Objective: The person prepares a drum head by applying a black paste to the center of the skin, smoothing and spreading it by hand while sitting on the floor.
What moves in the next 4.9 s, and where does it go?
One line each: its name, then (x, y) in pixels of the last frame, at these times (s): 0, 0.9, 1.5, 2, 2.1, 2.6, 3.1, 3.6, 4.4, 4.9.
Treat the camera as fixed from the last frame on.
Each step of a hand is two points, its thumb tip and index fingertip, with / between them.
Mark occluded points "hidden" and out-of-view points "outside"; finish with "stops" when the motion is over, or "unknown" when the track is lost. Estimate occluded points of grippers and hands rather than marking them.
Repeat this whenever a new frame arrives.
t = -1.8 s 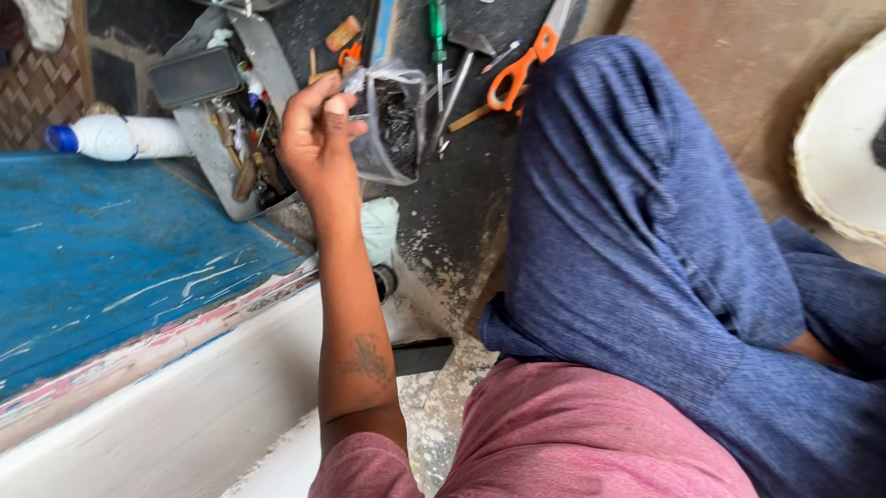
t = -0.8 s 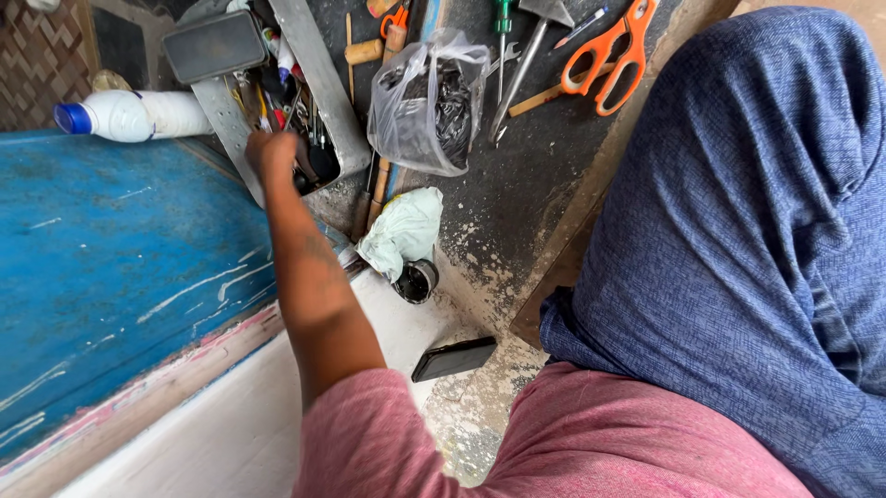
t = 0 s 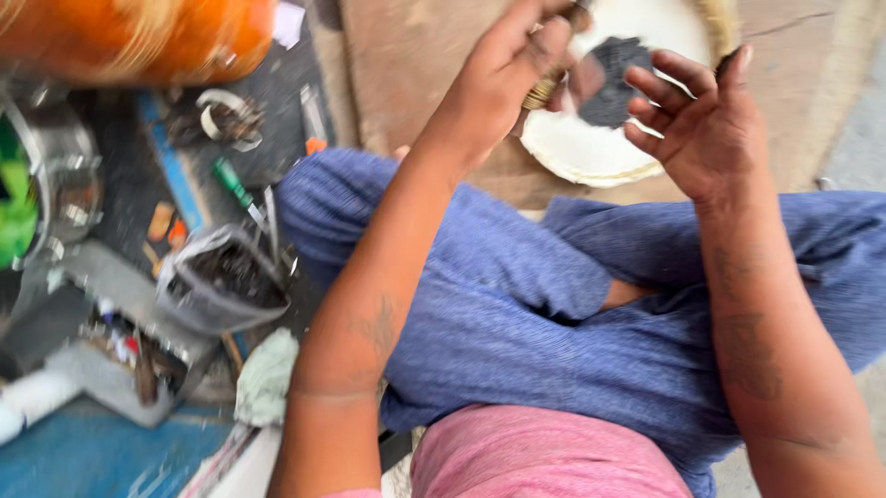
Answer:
long knife with wooden handle and yellow-marked blade: (570, 28) (701, 104) (697, 100) (682, 86) (679, 67) (677, 91) (689, 93) (686, 81) (684, 75) (613, 62)
left hand: (545, 21)/outside (653, 121)/(657, 104) (653, 124)/(661, 104) (640, 110)/(648, 94) (641, 102)/(646, 81) (632, 115)/(635, 99) (636, 105)/(644, 93) (640, 111)/(651, 97) (633, 98)/(638, 83) (623, 84)/(618, 76)
right hand: (756, 59)/(664, 65) (739, 98)/(686, 195) (719, 88)/(708, 199) (695, 122)/(668, 258) (707, 115)/(673, 245) (737, 80)/(703, 192) (776, 92)/(722, 211) (715, 149)/(679, 287) (763, 85)/(717, 199) (687, 128)/(636, 242)

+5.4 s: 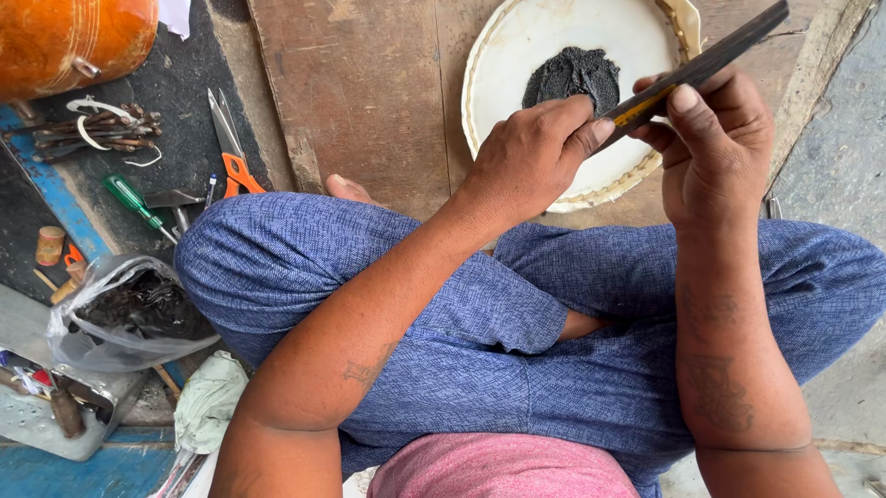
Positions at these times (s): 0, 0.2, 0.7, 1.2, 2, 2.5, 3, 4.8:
long knife with wooden handle and yellow-marked blade: (651, 101) (646, 97) (642, 91) outside (439, 16) (432, 26) stops
left hand: (609, 126)/(574, 149) (607, 123)/(579, 143) (605, 112)/(579, 150) outside outside (494, 20)/outside (518, 46)/(505, 31) (513, 67)/(493, 42)
right hand: (686, 87)/(677, 86) (666, 99)/(654, 106) (651, 107)/(636, 124) (604, 94)/(596, 72) (604, 135)/(568, 107) (636, 126)/(602, 84) (634, 150)/(587, 109) (619, 153)/(604, 106)

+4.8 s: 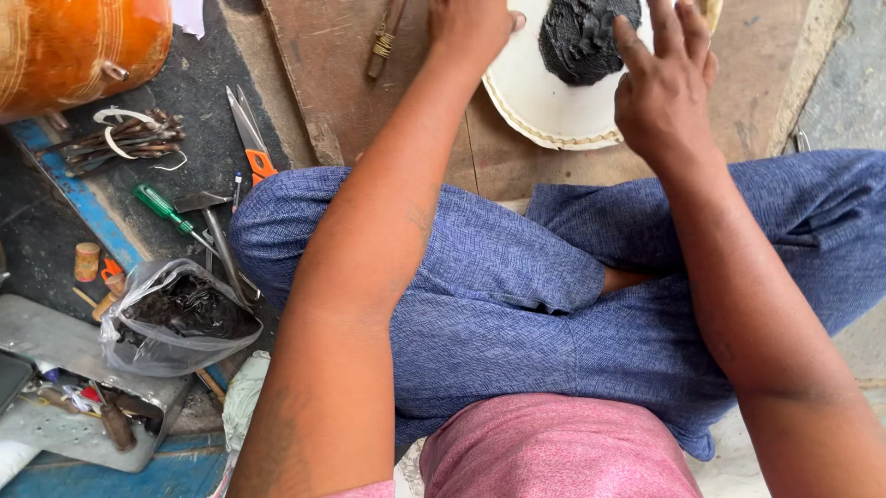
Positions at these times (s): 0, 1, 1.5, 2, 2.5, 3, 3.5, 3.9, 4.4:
left hand: (518, 12)/outside (530, 17)/outside (537, 12)/outside (540, 13)/outside (536, 11)/outside (533, 12)/outside (527, 16)/outside outside/(516, 3) (521, 3)/outside
right hand: (643, 79)/(622, 31) outside (597, 103)/(611, 38) (595, 109)/(604, 53) (583, 107)/(598, 55) (570, 86)/(588, 29) (567, 74)/(589, 20) (600, 77)/(623, 22) (576, 67)/(595, 6)

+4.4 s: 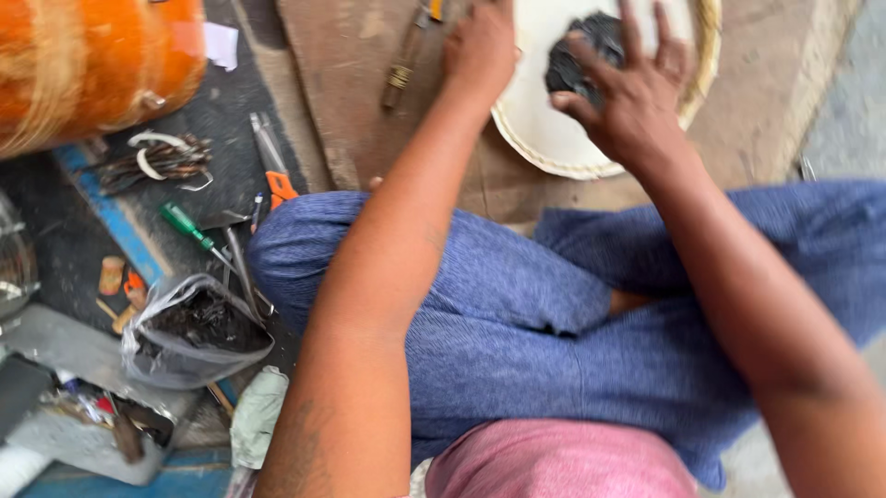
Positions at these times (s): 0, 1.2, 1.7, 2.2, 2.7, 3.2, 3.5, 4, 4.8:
left hand: (511, 38)/(499, 8) (502, 44)/(486, 31) (505, 36)/(485, 4) (508, 30)/outside (513, 35)/(492, 4) (508, 33)/(491, 9) (507, 29)/(489, 8) (506, 27)/(491, 8) (506, 35)/outside
right hand: (554, 105)/(572, 47) (556, 99)/(579, 37) (550, 95)/(571, 31) (546, 92)/(567, 22) (532, 90)/(548, 26) (530, 83)/(548, 16) (553, 99)/(570, 28) (553, 96)/(574, 33) (540, 94)/(550, 43)

